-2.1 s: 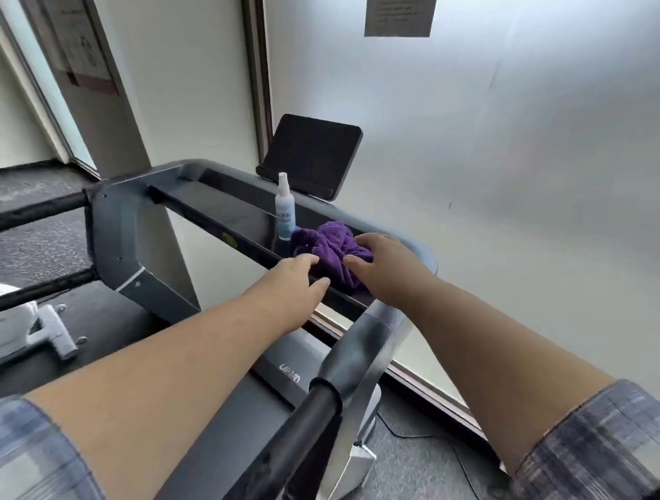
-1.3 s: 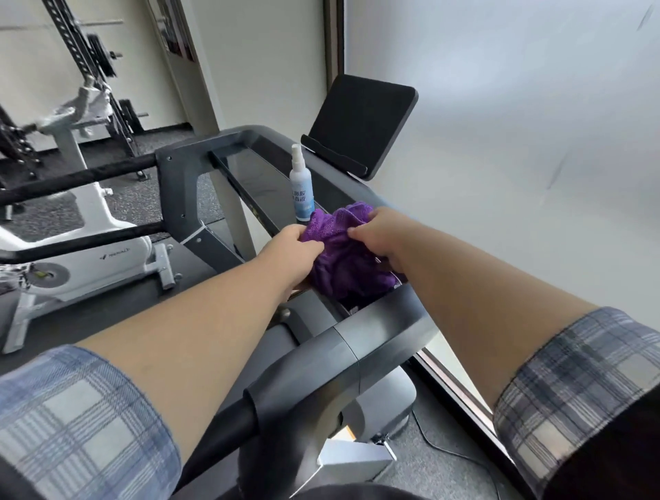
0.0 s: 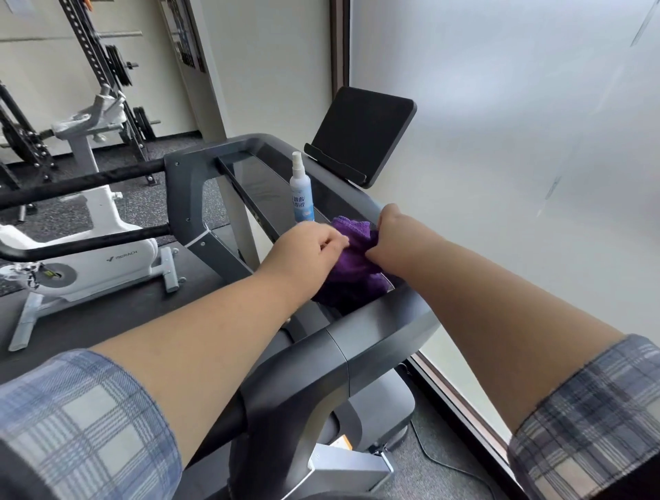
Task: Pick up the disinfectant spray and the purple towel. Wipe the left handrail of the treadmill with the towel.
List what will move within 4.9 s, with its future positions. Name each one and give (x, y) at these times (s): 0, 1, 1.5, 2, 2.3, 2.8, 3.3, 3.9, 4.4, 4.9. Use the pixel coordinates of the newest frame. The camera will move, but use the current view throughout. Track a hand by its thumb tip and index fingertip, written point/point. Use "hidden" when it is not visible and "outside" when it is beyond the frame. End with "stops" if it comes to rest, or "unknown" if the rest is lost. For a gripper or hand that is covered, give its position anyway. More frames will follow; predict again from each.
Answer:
purple towel: (353, 261) (331, 255) (323, 262) (333, 239) (341, 230) (367, 252) (372, 252) (295, 244) (127, 329) outside
white spray bottle with blue label: (301, 193) (301, 193) (301, 193) (301, 193) (301, 193) (301, 193) (306, 184) (216, 212) outside outside
left hand: (344, 235)/(342, 246) (322, 221)/(299, 218) (314, 232)/(310, 227) (333, 201)/(335, 170) (332, 180)/(338, 182) (302, 196)/(268, 164) (313, 190)/(297, 148) (227, 208)/(216, 149) outside outside
right hand: (377, 251)/(389, 230) (364, 219)/(356, 232) (323, 247)/(333, 229) (340, 194)/(325, 201) (355, 178)/(322, 198) (373, 224)/(361, 226) (377, 221)/(368, 219) (300, 236)/(284, 223) (121, 337)/(95, 310) outside

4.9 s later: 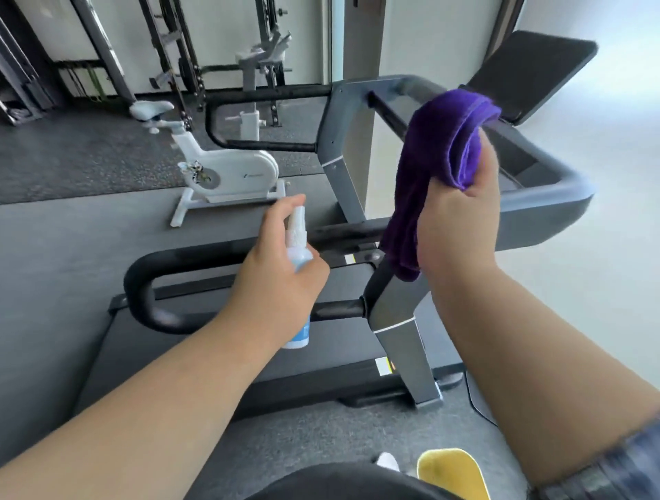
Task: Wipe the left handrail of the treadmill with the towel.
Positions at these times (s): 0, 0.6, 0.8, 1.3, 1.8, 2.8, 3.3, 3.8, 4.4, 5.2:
purple towel: (435, 165) (359, 218) (344, 233) (355, 244) (336, 235) (314, 236) (182, 259) (184, 268) (177, 267) (156, 287)
white spray bottle with blue label: (297, 274) (297, 278) (300, 282) (288, 282) (302, 281) (214, 276) (55, 326) outside outside outside
left hand: (315, 257)/(311, 201) (308, 267)/(299, 211) (308, 278)/(301, 222) (301, 289)/(287, 233) (315, 293)/(302, 237) (247, 293)/(213, 246) (128, 331)/(81, 281) (79, 347)/(18, 296) (58, 356)/outside (41, 369)/outside
right hand: (439, 180)/(450, 122) (309, 252)/(314, 218) (328, 216)/(350, 216) (344, 255)/(332, 214) (293, 270)/(297, 219) (277, 278)/(276, 225) (115, 289)/(136, 254) (121, 291)/(173, 243) (144, 301)/(136, 248) (110, 301)/(123, 267)

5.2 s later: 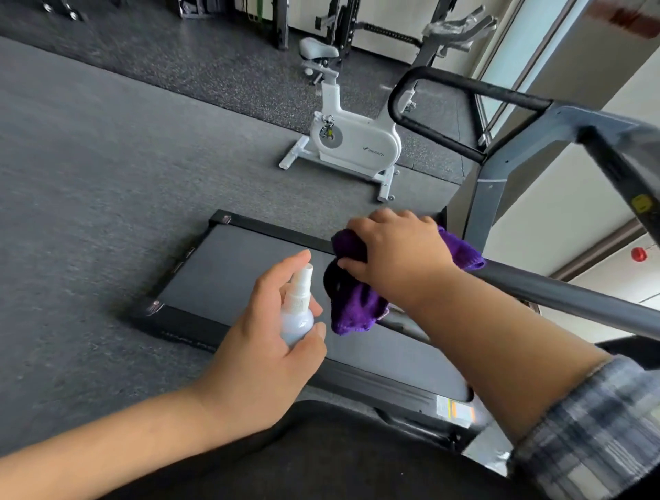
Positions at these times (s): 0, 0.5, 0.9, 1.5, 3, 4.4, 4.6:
purple towel: (384, 270) (410, 270) (441, 276) (486, 274) (620, 319) (563, 305) (518, 289)
white spray bottle with blue label: (295, 324) (267, 323) (363, 302) (448, 312) outside (609, 388) (539, 358)
left hand: (320, 331)/(316, 264) (291, 332)/(287, 270) (376, 313)/(396, 249) (448, 324)/(504, 264) outside (595, 385)/(659, 328) (537, 358)/(580, 297)
right hand: (339, 263)/(353, 231) (377, 237)/(404, 229) (428, 242)/(433, 238) (423, 267)/(449, 238) (593, 332)/(604, 290) (536, 312)/(560, 283) (489, 298)/(512, 268)

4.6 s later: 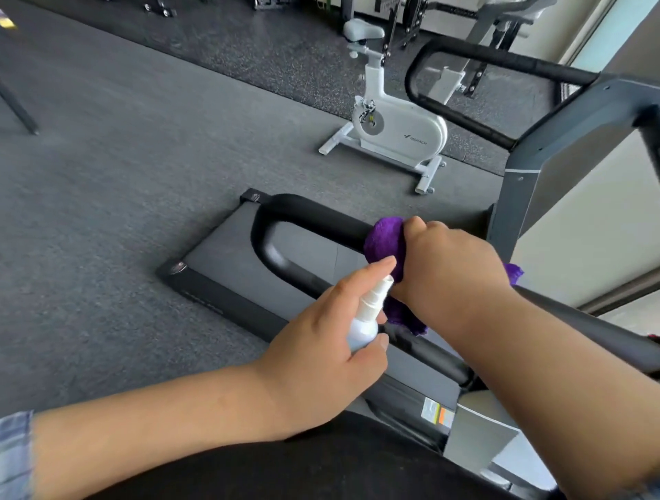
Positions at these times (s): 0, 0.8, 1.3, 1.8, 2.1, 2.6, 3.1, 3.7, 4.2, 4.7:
purple towel: (418, 268) (312, 198) (295, 210) (297, 226) (289, 226) (302, 223) (545, 325) (527, 304) (463, 288) (331, 227)
white spray bottle with blue label: (362, 329) (165, 259) (143, 260) (139, 253) (136, 245) (221, 273) (379, 345) (495, 449) (406, 385) (236, 289)
left hand: (382, 334)/(402, 264) (196, 270)/(177, 200) (178, 272)/(149, 202) (178, 263)/(146, 194) (177, 254)/(143, 187) (254, 293)/(241, 227) (394, 359)/(438, 305) (489, 450)/(576, 414) (419, 390)/(456, 333) (264, 303)/(260, 233)
right hand: (387, 274)/(413, 244) (263, 220)/(269, 209) (263, 251)/(272, 239) (286, 238)/(308, 205) (263, 240)/(296, 193) (293, 241)/(318, 194) (512, 347)/(550, 285) (529, 352)/(535, 283) (425, 302)/(463, 253) (314, 248)/(332, 206)

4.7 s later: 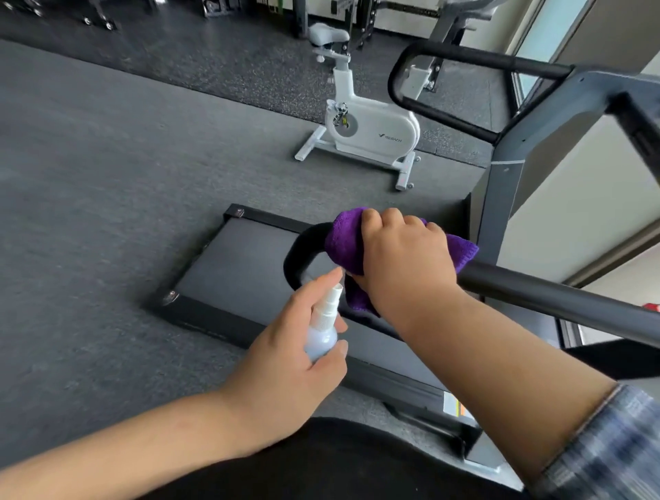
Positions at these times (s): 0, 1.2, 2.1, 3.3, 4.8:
purple towel: (376, 250) (363, 248) (626, 312) outside outside
white spray bottle with blue label: (321, 338) (307, 343) (606, 418) outside (322, 267)
left hand: (342, 345)/(349, 279) (330, 357)/(341, 293) (577, 405)/outside outside (336, 261)/(340, 210)
right hand: (361, 274)/(375, 229) (368, 279)/(362, 207) (586, 363)/(623, 291) outside (599, 490)/(618, 428)

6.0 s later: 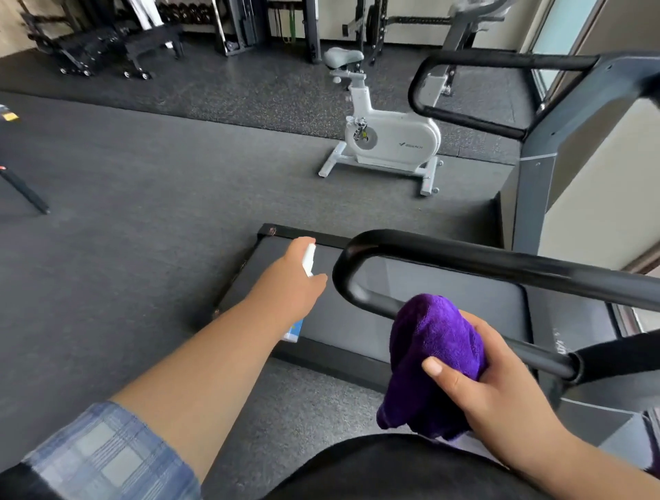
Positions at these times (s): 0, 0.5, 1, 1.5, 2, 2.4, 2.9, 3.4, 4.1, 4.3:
purple towel: (431, 363) (499, 356) outside outside outside (644, 304) (570, 299) (552, 293) (394, 267) (374, 270)
white spray bottle with blue label: (301, 289) (435, 287) (658, 367) outside outside outside (657, 404) (563, 382) (348, 328) (315, 322)
left hand: (321, 271)/(313, 237) (467, 293)/(470, 257) outside outside outside outside outside (589, 372)/(588, 314) (373, 319)/(355, 272) (340, 315)/(321, 270)
right hand: (429, 372)/(439, 319) (570, 359)/(545, 334) outside (658, 320)/outside outside (632, 312)/(605, 255) (536, 301)/(547, 253) (521, 292)/(544, 258) (368, 258)/(378, 234) (353, 267)/(359, 265)

